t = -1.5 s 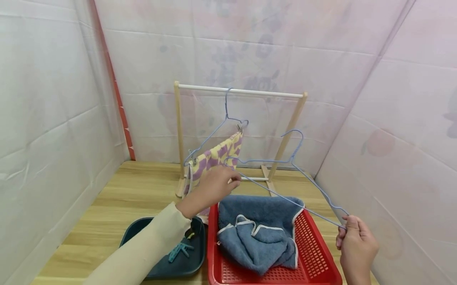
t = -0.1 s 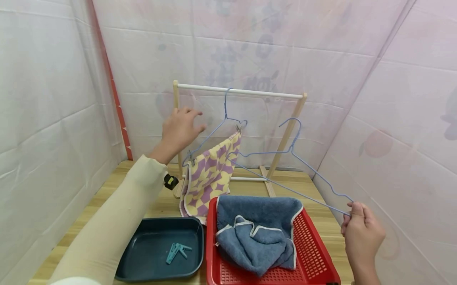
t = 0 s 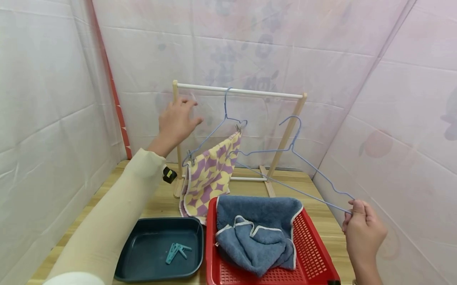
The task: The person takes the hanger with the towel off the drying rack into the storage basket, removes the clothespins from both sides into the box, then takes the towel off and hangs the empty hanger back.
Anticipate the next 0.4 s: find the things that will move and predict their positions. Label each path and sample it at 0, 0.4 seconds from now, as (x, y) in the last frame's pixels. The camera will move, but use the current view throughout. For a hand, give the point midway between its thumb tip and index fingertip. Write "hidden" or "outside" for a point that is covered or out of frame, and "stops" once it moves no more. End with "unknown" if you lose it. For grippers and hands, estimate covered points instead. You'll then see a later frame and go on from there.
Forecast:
left hand: (206, 110) (193, 85)

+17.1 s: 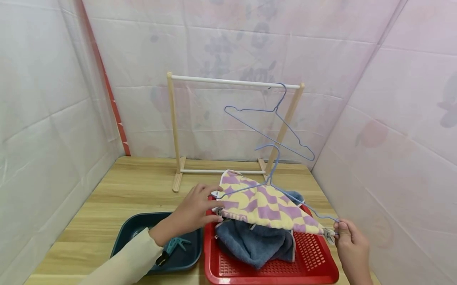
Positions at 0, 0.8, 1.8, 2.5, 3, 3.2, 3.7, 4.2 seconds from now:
gray clothespin: (217, 211) (218, 213) (210, 209) (204, 207) (190, 214) (182, 219) (170, 229) (163, 239)
left hand: (231, 217) (228, 219) (222, 214) (214, 205) (199, 217) (191, 222) (181, 234) (173, 243)

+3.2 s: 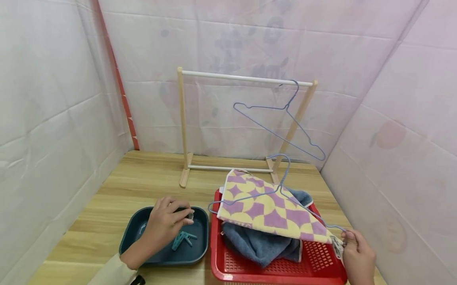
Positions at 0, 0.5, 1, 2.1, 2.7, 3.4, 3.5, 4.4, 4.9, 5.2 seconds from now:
gray clothespin: (190, 215) (178, 225) (170, 235) hidden (169, 234) stops
left hand: (198, 219) (187, 230) (179, 238) (206, 217) (234, 219) (274, 225) (278, 225) (319, 239) (338, 258) (342, 265)

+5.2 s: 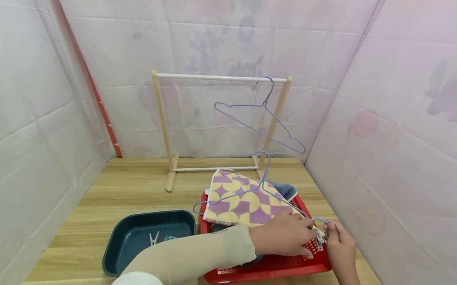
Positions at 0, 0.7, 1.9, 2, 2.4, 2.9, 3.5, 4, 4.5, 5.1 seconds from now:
purple and yellow patterned towel: (248, 203) (249, 203) (250, 203) (249, 203) (250, 203) (250, 203) (256, 197) (257, 205) (255, 206) (254, 205)
gray clothespin: (320, 238) (322, 235) hidden hidden hidden (304, 230) (266, 210) (241, 203) (211, 205) (180, 213)
left hand: (324, 252) (331, 249) (325, 250) (323, 251) (324, 253) (307, 239) (276, 216) (249, 208) (220, 210) (187, 218)

